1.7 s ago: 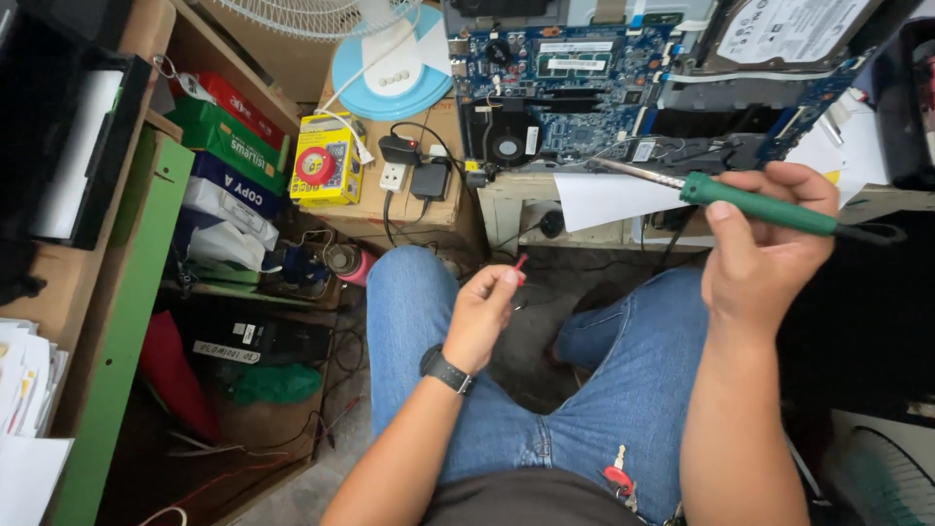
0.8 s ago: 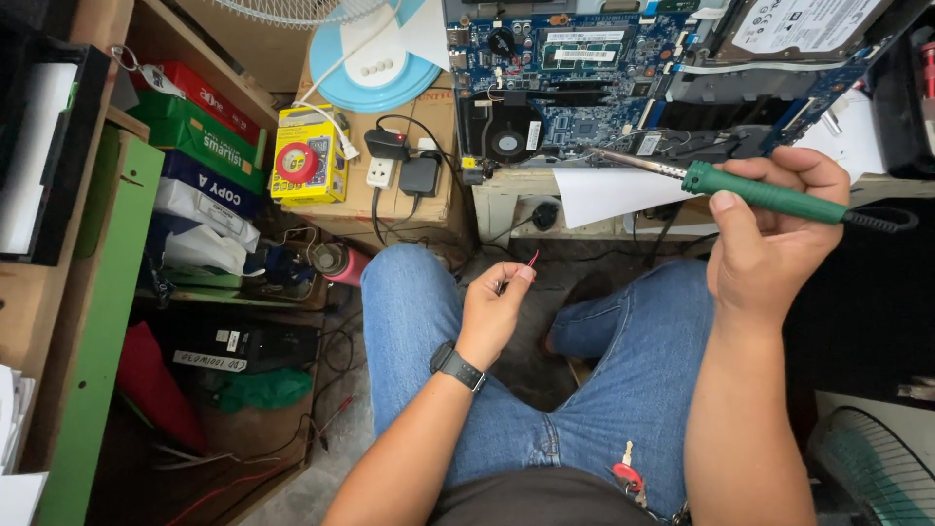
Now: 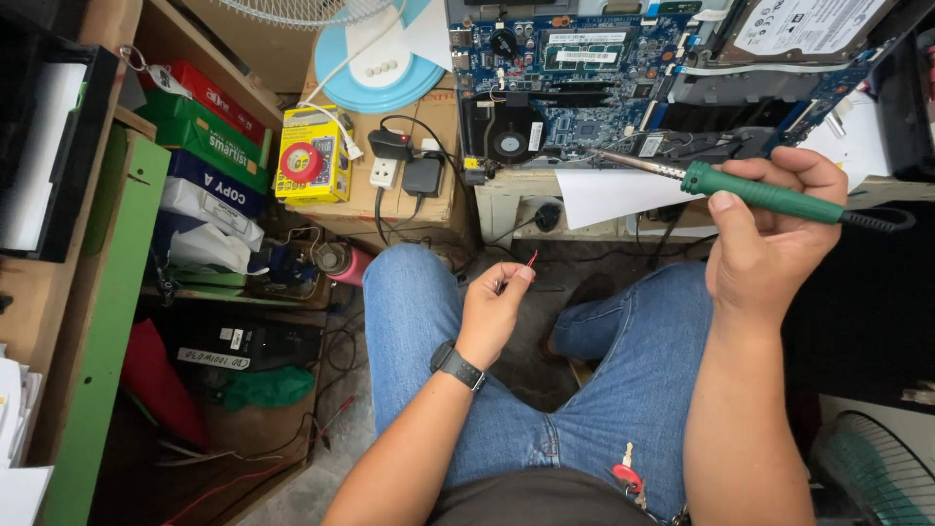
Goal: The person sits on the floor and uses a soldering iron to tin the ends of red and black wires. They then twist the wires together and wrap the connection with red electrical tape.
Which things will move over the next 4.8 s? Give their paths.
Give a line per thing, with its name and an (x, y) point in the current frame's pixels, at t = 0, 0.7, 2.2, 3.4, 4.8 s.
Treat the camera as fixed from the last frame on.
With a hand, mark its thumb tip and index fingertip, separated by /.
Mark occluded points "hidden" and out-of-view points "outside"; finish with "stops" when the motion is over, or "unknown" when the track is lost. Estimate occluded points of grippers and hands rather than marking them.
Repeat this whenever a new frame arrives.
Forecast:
green soldering iron: (722, 183) (723, 183) (743, 189) (724, 183) (724, 182)
right hand: (718, 192)/(781, 162) (719, 191)/(778, 161) (746, 199)/(808, 173) (724, 185)/(775, 168) (721, 183)/(770, 167)

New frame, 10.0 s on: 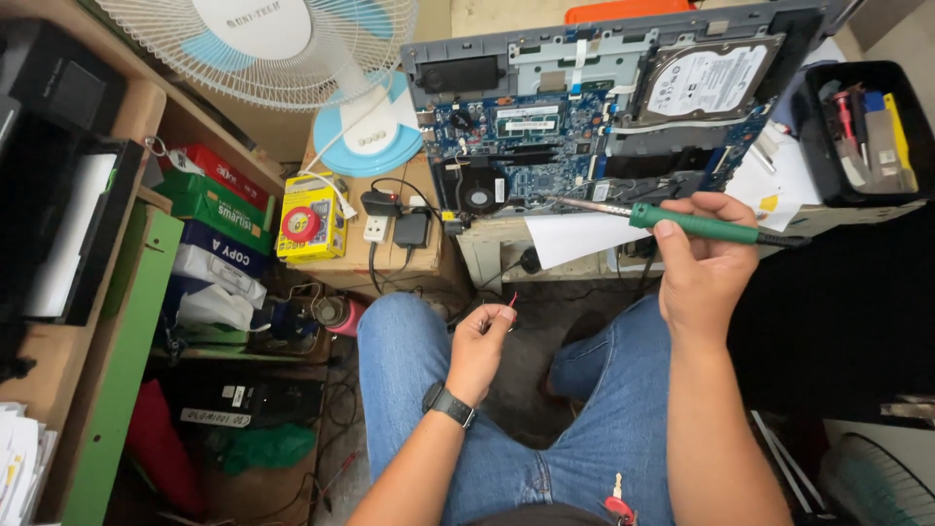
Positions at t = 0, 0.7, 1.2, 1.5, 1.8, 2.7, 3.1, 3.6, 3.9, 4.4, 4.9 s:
green soldering iron: (665, 219) (735, 230) outside outside outside outside outside hidden hidden hidden hidden
red and black wires with taped joint: (511, 304) (511, 304) (513, 299) (512, 303) (503, 304) (506, 307) (503, 308) (511, 301) (517, 312) (538, 327) (602, 299)
short piece of solder wire: hidden hidden (520, 325) (525, 329) (518, 328) (523, 327) (519, 325) (537, 309) (542, 305) (505, 296) (473, 289)
left hand: (508, 311)/(515, 312) (509, 311)/(516, 318) (510, 308)/(516, 310) (510, 309)/(515, 316) (505, 310)/(507, 314) (510, 311)/(512, 316) (509, 312)/(510, 314) (521, 317)/(520, 293) (511, 340)/(525, 305) (538, 340)/(544, 319) (464, 300)/(462, 291)
right hand: (662, 219)/(701, 201) (746, 233)/(775, 213) outside outside outside outside outside (675, 280)/(671, 276) (555, 337)/(567, 298) (562, 331)/(562, 322) (625, 308)/(627, 306)

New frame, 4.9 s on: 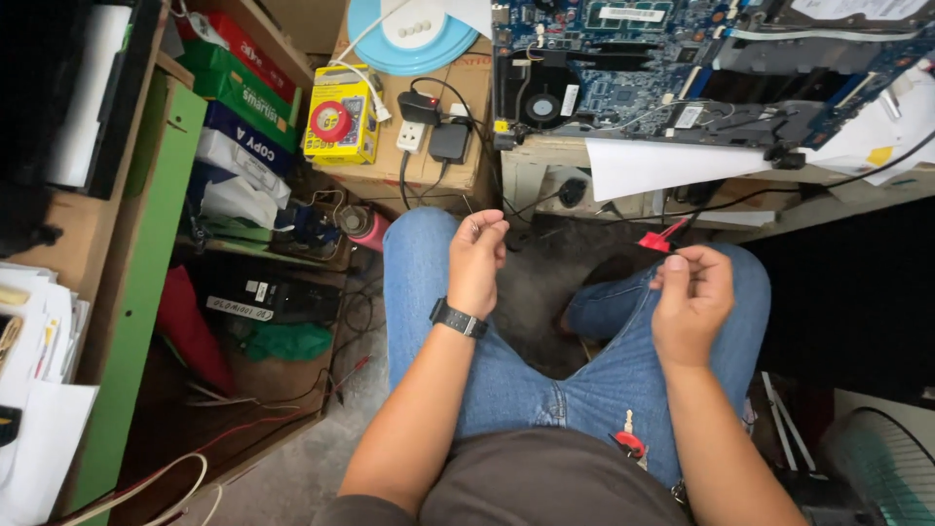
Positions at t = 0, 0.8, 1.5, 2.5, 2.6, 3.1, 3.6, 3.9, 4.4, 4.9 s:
red and black wires with taped joint: (654, 243) (639, 240) (657, 230) (618, 247) (603, 255) (584, 252) (591, 266) (593, 272) (588, 281) (580, 282)
short piece of solder wire: (513, 215) (607, 216) hidden hidden hidden hidden hidden hidden hidden hidden
left hand: (502, 225)/(501, 215) (595, 249)/(608, 231) (913, 129)/(888, 114) (581, 242)/(587, 217) (577, 257)/(577, 221) (574, 251)/(582, 245) (584, 264)/(591, 264) (587, 271)/(592, 269) (581, 277)/(586, 278) (574, 273)/(578, 274)
right hand: (678, 255)/(681, 253) (665, 255)/(670, 250) (771, 213)/(763, 217) (646, 261)/(643, 255) (633, 264)/(632, 260) (624, 264)/(623, 258) (597, 276)/(598, 270) (599, 277)/(604, 263) (599, 283)/(595, 284) (593, 291)/(583, 291)

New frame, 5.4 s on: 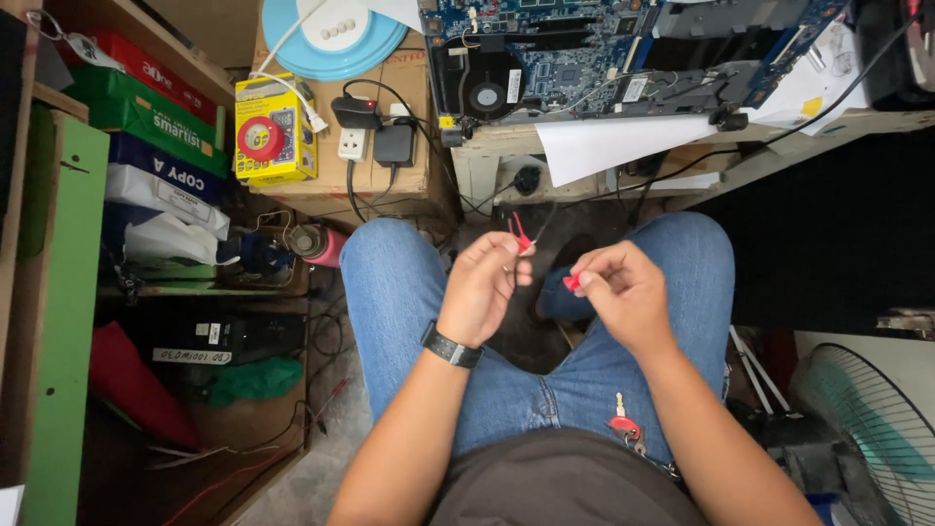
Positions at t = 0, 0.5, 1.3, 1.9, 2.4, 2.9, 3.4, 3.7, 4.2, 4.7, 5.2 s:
red and black wires with taped joint: (524, 244) (545, 255) (552, 259) (542, 256) (557, 259) (566, 272) (568, 280) (564, 275) (565, 274) (569, 273) (578, 281)
left hand: (514, 245)/(517, 242) (538, 257)/(538, 252) (550, 265)/(542, 259) (545, 263)/(537, 257) (554, 269)/(549, 259) (556, 276)/(563, 268) (557, 274)/(564, 271) (553, 266)/(559, 267) (556, 268)/(561, 266) (560, 270)/(564, 266) (573, 287)/(580, 282)
right hand: (584, 273)/(593, 276) (574, 270)/(571, 260) (555, 281)/(567, 256) (563, 270)/(559, 269) (588, 256)/(584, 264) (577, 256)/(578, 261) (608, 251)/(595, 250) (582, 286)/(576, 279) (581, 283)/(575, 278) (577, 280)/(578, 254) (585, 266)/(583, 266)

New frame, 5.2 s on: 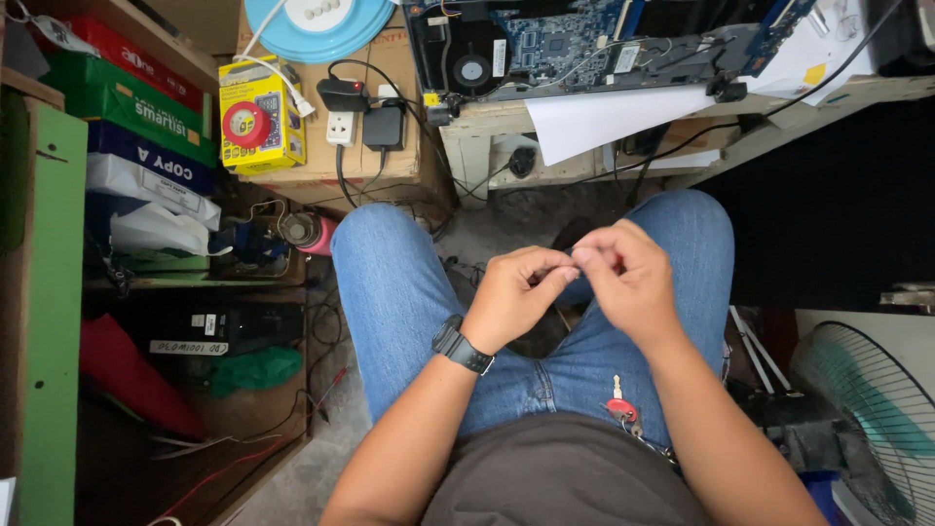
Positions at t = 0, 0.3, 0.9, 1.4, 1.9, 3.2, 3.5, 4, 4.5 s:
red and black wires with taped joint: (573, 263) (570, 287) (612, 247) (661, 248) (656, 231) (601, 241) (603, 241) (603, 245) (601, 263)
scrap of red electrical tape: hidden hidden hidden hidden (845, 126) hidden (786, 29) stops
left hand: (568, 270)/(575, 264) (567, 273)/(576, 263) (603, 246)/(610, 248) (661, 225)/(669, 246) (649, 227)/(651, 216) (569, 226)/(596, 208) (572, 223)/(598, 212) (572, 226)/(598, 217) (575, 265)/(590, 212)
right hand: (579, 247)/(578, 247) (682, 194)/(680, 203) (630, 232)/(636, 236) (695, 226)/(695, 241) (817, 96)/(824, 111) outside/(803, 5) (799, 13)/outside (794, 27)/outside (620, 264)/(629, 239)

